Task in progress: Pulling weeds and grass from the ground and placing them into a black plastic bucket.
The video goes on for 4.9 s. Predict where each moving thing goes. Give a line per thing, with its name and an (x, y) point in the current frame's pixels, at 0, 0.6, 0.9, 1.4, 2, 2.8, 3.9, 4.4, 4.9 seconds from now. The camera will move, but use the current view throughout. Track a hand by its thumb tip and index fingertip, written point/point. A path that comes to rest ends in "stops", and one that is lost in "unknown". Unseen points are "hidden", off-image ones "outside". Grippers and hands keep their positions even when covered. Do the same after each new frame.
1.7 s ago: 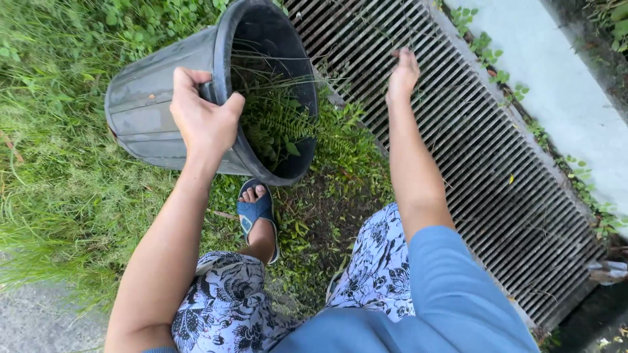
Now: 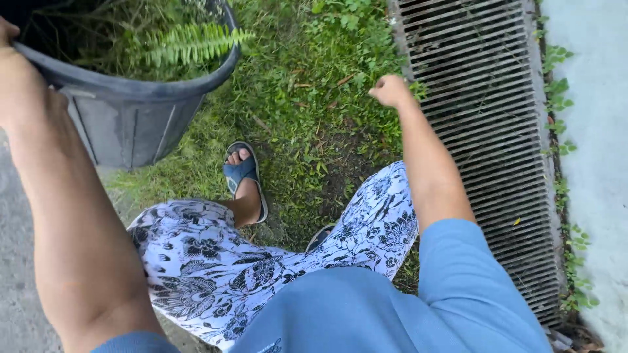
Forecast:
black plastic bucket: (128, 64) (75, 103) (67, 104) (114, 66) (123, 51) (125, 46) (163, 59) (147, 51) (145, 49)
small tuft of grass: hidden hidden (231, 136) (281, 69) (260, 73) (268, 95) hidden hidden hidden
left hand: (5, 25)/(9, 36) outside outside (47, 72)/(10, 77) (57, 55)/(23, 56) (71, 47)/(39, 48) (112, 52)/(81, 42) (83, 47)/(51, 41) (88, 53)/(57, 47)
right hand: (368, 92)/(375, 86) (237, 143)/(215, 132) (232, 137)/(232, 135) (281, 79)/(275, 65) (254, 67)/(247, 71) (271, 74)/(271, 80) (348, 82)/(356, 73) (292, 80)/(298, 56) (303, 56)/(303, 62)

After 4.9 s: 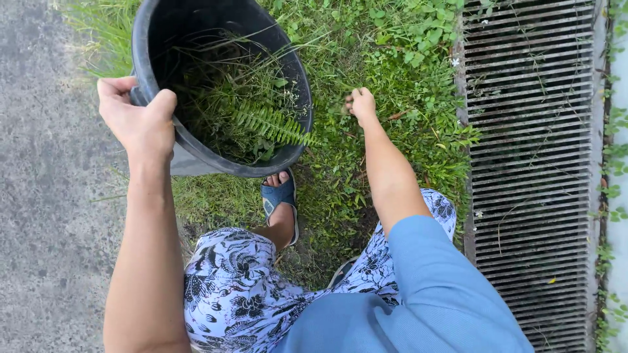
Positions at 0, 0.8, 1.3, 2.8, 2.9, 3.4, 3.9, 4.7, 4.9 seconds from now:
black plastic bucket: (218, 88) (216, 85) (233, 91) (271, 94) (272, 88) (278, 80) (281, 80) (284, 84) (282, 89)
small weeds with brown leaf: (350, 101) (356, 53) hidden hidden hidden hidden hidden hidden hidden
leafy green weed sprig: hidden hidden hidden hidden hidden (399, 88) (394, 96) (425, 65) (381, 50)
left hand: (165, 90)/(137, 83) (163, 84)/(132, 76) (194, 89)/(166, 81) (292, 87)/(267, 70) (311, 82)/(287, 64) (316, 76)/(294, 56) (316, 74)/(293, 54) (318, 72)/(296, 55) (313, 72)/(289, 55)
right hand: (353, 88)/(351, 93) (364, 39)/(358, 46) (380, 92)/(378, 83) (393, 95)/(398, 95) (394, 95)/(400, 95) (390, 90)/(407, 88) (394, 101)/(391, 100) (435, 60)/(430, 66) (365, 64)/(360, 67)

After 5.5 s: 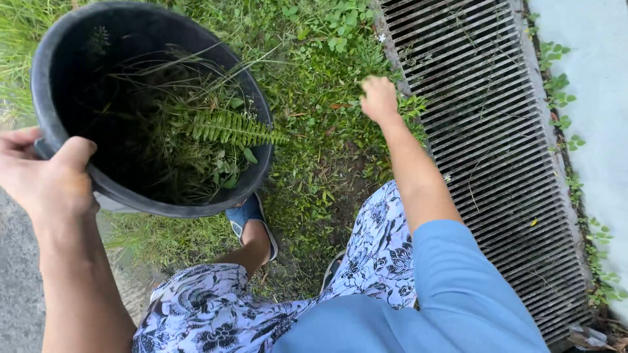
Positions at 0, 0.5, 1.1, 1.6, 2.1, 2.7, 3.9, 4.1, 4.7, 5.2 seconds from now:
black plastic bucket: (152, 113) (184, 130) (179, 124) (172, 126) (109, 148) (108, 150) (112, 141) (115, 144) (104, 144) (92, 143)
left hand: (89, 138)/(47, 129) (161, 124)/(128, 117) (181, 110)/(149, 105) (166, 115)/(133, 109) (44, 192)/outside (102, 146)/(68, 149) (106, 138)/(74, 140) (110, 136)/(78, 139) (78, 144)/(44, 146) (72, 142)/(39, 142)
right hand: (361, 97)/(362, 84) (362, 99)/(364, 100) (310, 81)/(309, 88) (218, 131)/(214, 105) (294, 68)/(297, 60) (286, 79)/(291, 69) (313, 56)/(314, 63) (311, 31)/(311, 44) (237, 76)/(243, 56) (270, 72)/(274, 68)

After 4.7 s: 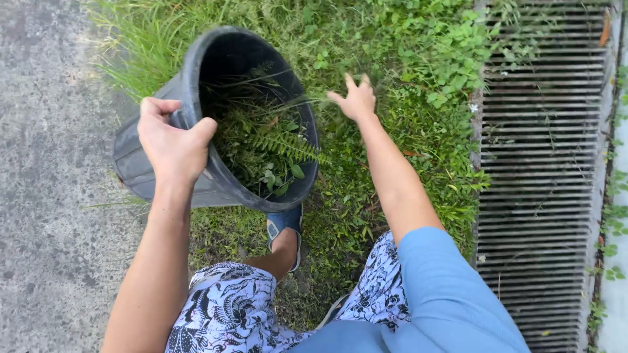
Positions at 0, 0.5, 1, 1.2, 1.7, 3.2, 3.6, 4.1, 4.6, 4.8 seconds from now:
wispy grass clump: (363, 86) (364, 82) (364, 83) (364, 83) (363, 89) (370, 104) (365, 94) (362, 99) stops
left hand: (203, 117)/(174, 108) (199, 114)/(170, 103) (206, 110)/(176, 100) (207, 109)/(177, 99) (211, 106)/(181, 98) (224, 114)/(194, 106) (222, 116)/(192, 108) stops
right hand: (333, 93)/(346, 77) (357, 98)/(361, 95) (355, 90)/(361, 89) (364, 83)/(366, 87) (353, 100)/(357, 102) (362, 109)/(362, 118) (329, 114)/(359, 94) (353, 106)/(353, 102) (360, 97)/(360, 102) (353, 100)/(367, 102)

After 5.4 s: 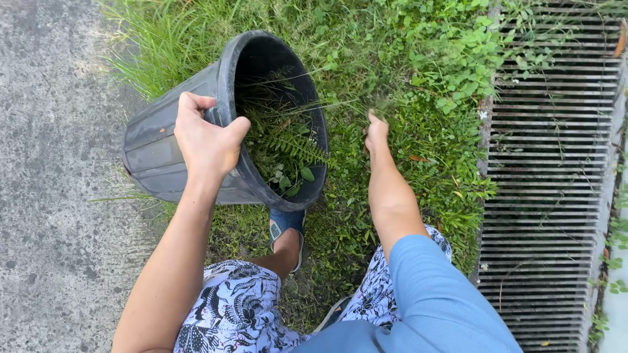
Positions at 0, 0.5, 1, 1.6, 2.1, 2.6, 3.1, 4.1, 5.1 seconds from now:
black plastic bucket: (232, 127) (233, 134) (260, 141) (266, 151) (177, 169) (174, 167) (161, 156) (157, 164) (158, 163)
wispy grass clump: (378, 106) (382, 121) (448, 118) (280, 152) hidden hidden hidden hidden hidden
handful of long grass: hidden hidden hidden hidden hidden (307, 135) (304, 137) (286, 154) (292, 143)
left hand: (238, 119)/(209, 109) (240, 124)/(210, 116) (249, 124)/(219, 113) (232, 134)/(205, 121) (107, 184)/(70, 175) (117, 177)/(81, 170) (100, 168)/(67, 168) (111, 162)/(77, 162) (123, 153)/(93, 154)
right hand: (371, 110)/(371, 109) (378, 125)/(385, 125) (454, 128)/(454, 129) (295, 152)/(289, 131) (377, 112)/(378, 105) (294, 145)/(311, 114) (311, 151)/(305, 141) (280, 156)/(285, 151) (289, 148)/(293, 147)

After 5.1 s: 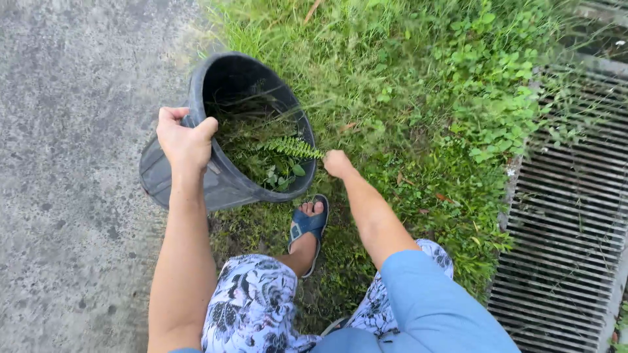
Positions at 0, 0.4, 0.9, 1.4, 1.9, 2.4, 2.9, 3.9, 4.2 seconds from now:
black plastic bucket: (232, 135) (238, 136) (238, 136) (244, 146) (258, 132) (253, 124) (255, 117) hidden hidden
handful of long grass: (328, 155) (360, 136) (365, 128) (415, 88) hidden hidden hidden hidden hidden
grass tuft with dry blades: hidden hidden hidden hidden hidden (361, 141) (386, 99) hidden hidden
left hand: (209, 119)/(186, 114) (227, 118)/(202, 113) (224, 124)/(200, 119) (235, 126)/(212, 121) (230, 121)/(208, 113) (230, 113)/(208, 101) (240, 105)/(218, 95) unknown
right hand: (324, 159)/(328, 159) (356, 131)/(354, 141) (369, 117)/(367, 121) (422, 79)/(412, 93) (349, 129)/(361, 112) (359, 146)/(361, 148) (399, 97)/(396, 112) (557, 299)/outside outside/(439, 337)

